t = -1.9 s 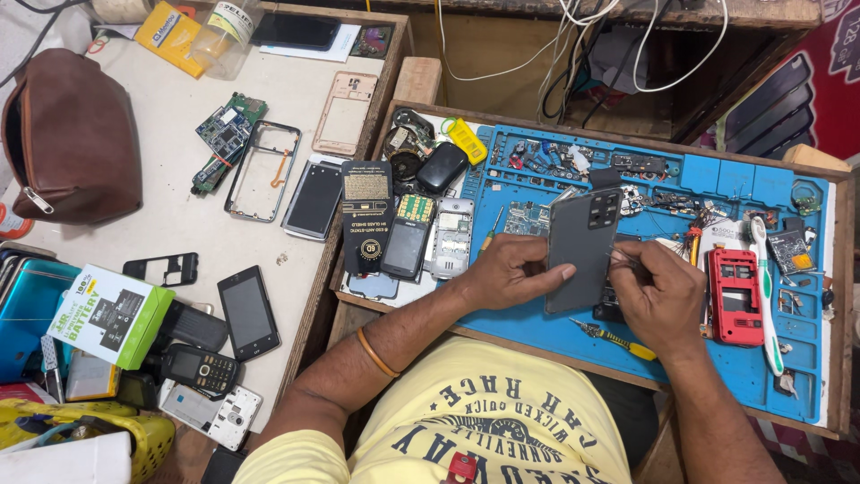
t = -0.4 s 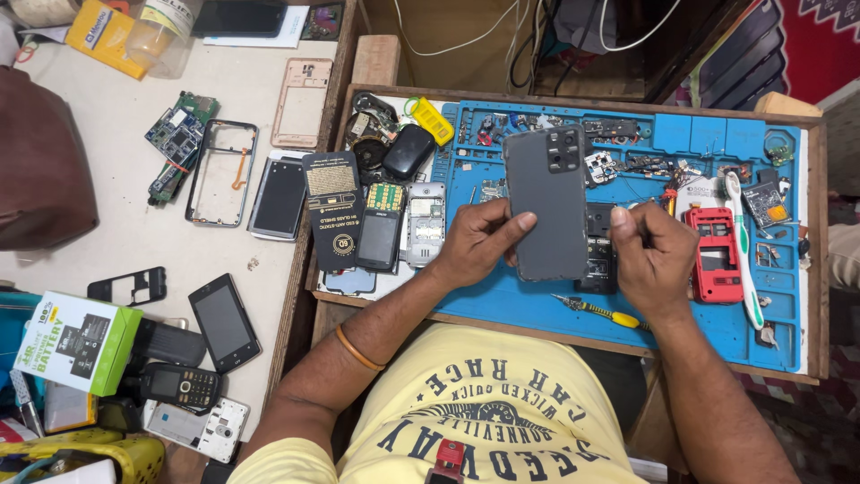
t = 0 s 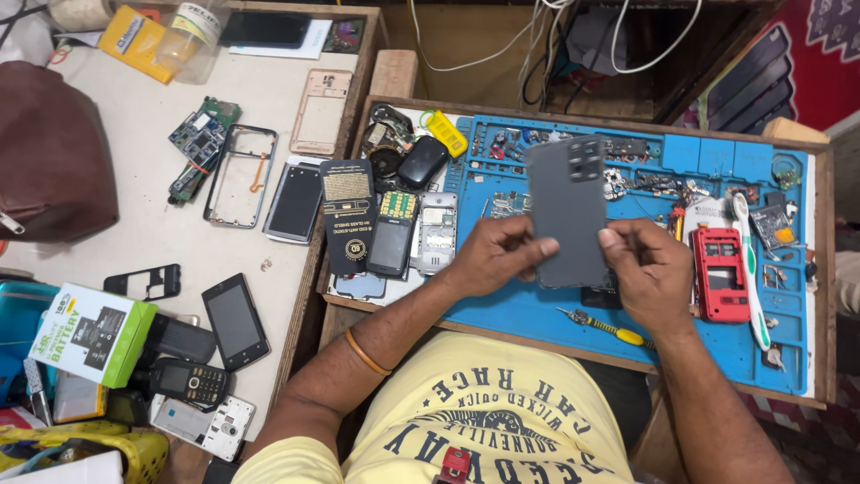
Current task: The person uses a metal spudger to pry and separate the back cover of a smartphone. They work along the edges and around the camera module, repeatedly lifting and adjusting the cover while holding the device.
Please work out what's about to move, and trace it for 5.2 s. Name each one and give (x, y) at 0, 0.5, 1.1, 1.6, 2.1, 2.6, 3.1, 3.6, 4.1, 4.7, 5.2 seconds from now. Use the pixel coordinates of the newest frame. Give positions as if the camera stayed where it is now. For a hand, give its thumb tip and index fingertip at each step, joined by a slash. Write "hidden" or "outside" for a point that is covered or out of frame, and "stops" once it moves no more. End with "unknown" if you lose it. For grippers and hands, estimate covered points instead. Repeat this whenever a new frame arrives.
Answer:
dark grey smartphone back cover: (568, 212) (584, 194) (576, 171) (587, 165) (590, 171) (596, 181) (611, 171) (600, 167) (576, 180) (580, 183) (566, 229)
left hand: (550, 245)/(544, 256) (545, 244)/(531, 260) (547, 248)/(527, 261) (546, 240)/(538, 254) (537, 238)/(549, 236) (528, 241)/(546, 239) (548, 238)/(539, 251) (545, 245)/(562, 252) (544, 241)/(539, 247) (542, 240)/(549, 246) (541, 242)/(554, 245)
right hand: (606, 236)/(602, 234) (612, 234)/(607, 218) (598, 239)/(595, 223) (603, 237)/(603, 220) (585, 248)/(591, 229) (579, 253)/(582, 244) (595, 246)/(597, 238) (613, 235)/(618, 234) (603, 243)/(605, 242) (601, 248)/(604, 243) (592, 257)/(599, 259)

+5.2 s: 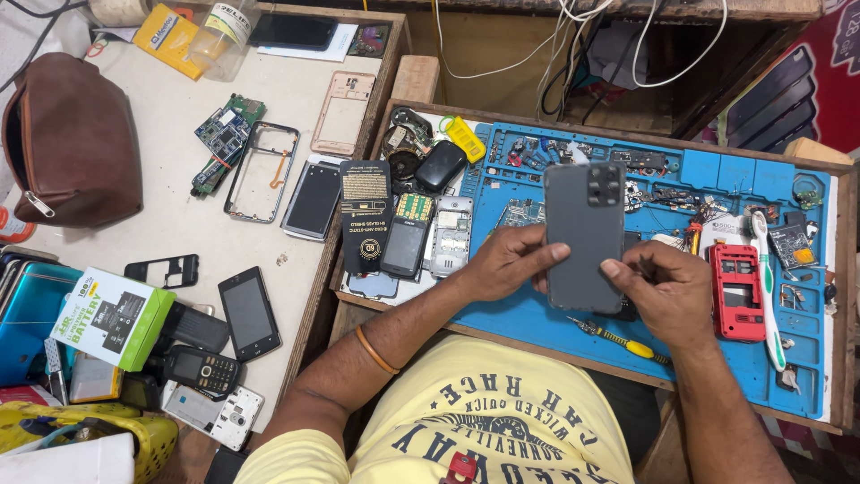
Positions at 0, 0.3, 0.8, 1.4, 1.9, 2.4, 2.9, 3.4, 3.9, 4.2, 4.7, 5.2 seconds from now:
dark grey smartphone back cover: (585, 238) (600, 287) (575, 283) (573, 202) (571, 195) (580, 187) (587, 185) (577, 181) (571, 179) (541, 212) (516, 192) (518, 196)
left hand: (559, 250)/(572, 253) (575, 294)/(562, 305) (554, 242)/(554, 270) (555, 241)/(559, 250) (546, 234)/(542, 245) (564, 252)/(558, 258) (560, 248)/(547, 258) (558, 247)/(553, 255) (555, 245)/(549, 252) (570, 263)/(572, 260) (557, 240)/(563, 240) (560, 243)/(566, 245)
right hand: (610, 267)/(617, 269) (627, 256)/(632, 259) (640, 256)/(637, 237) (595, 274)/(601, 271) (607, 261)/(612, 275) (614, 257)/(605, 258) (619, 261)/(603, 249) (626, 258)/(610, 244) (617, 259)/(617, 250) (612, 263)/(609, 252) (619, 253)/(619, 220) (597, 265)/(598, 243)

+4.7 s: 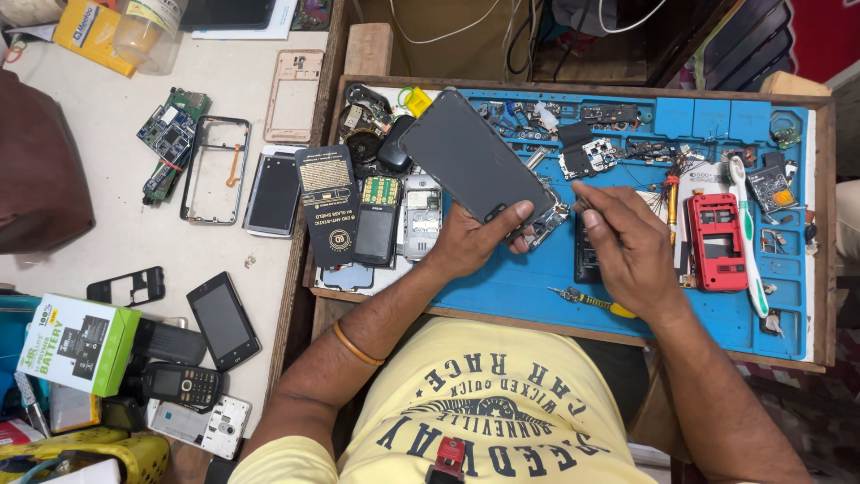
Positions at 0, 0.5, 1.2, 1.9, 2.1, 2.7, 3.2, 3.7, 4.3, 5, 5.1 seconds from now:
thin metal spudger: hidden (569, 216) (572, 219) (581, 222) (585, 227) (588, 229) (582, 226) (591, 222) (592, 228) (580, 211) (596, 213)
right hand: (587, 214)/(584, 180) (567, 229)/(567, 206) (570, 226)/(566, 210) (572, 226)/(575, 202) (569, 225)/(571, 202) (571, 225)/(571, 204) (567, 227)/(566, 207) (574, 221)/(573, 195) (573, 219)/(574, 197) (577, 223)/(571, 204) (578, 225)/(569, 208)

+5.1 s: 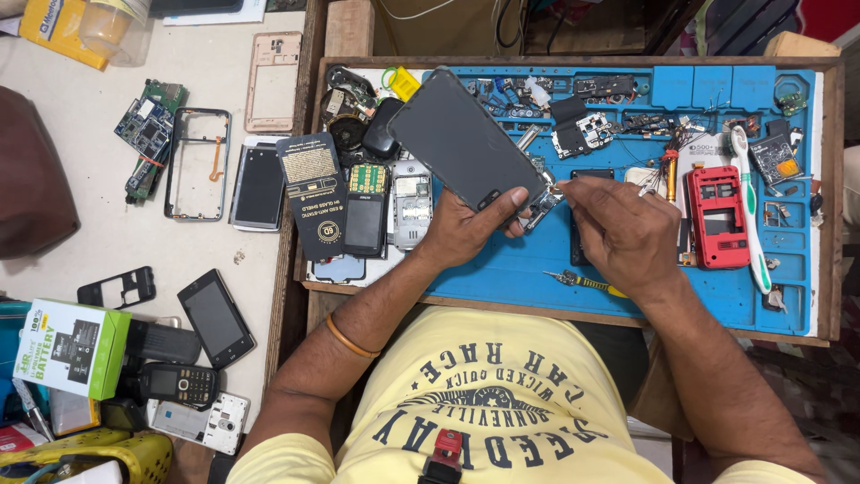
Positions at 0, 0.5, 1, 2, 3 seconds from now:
dark grey smartphone back cover: (466, 144) (490, 156) (524, 186) (456, 145) (443, 145)
thin metal spudger: (591, 191) (583, 193) (585, 182) (515, 222) (526, 206)
left hand: (516, 193)/(523, 194) (519, 197)/(531, 206) (540, 234)/(550, 233) (476, 168)/(513, 160) (472, 173)/(505, 158)
right hand: (573, 205)/(563, 187) (577, 199)/(575, 174) (586, 192)/(585, 171) (527, 238)/(512, 221) (533, 227)/(520, 206)

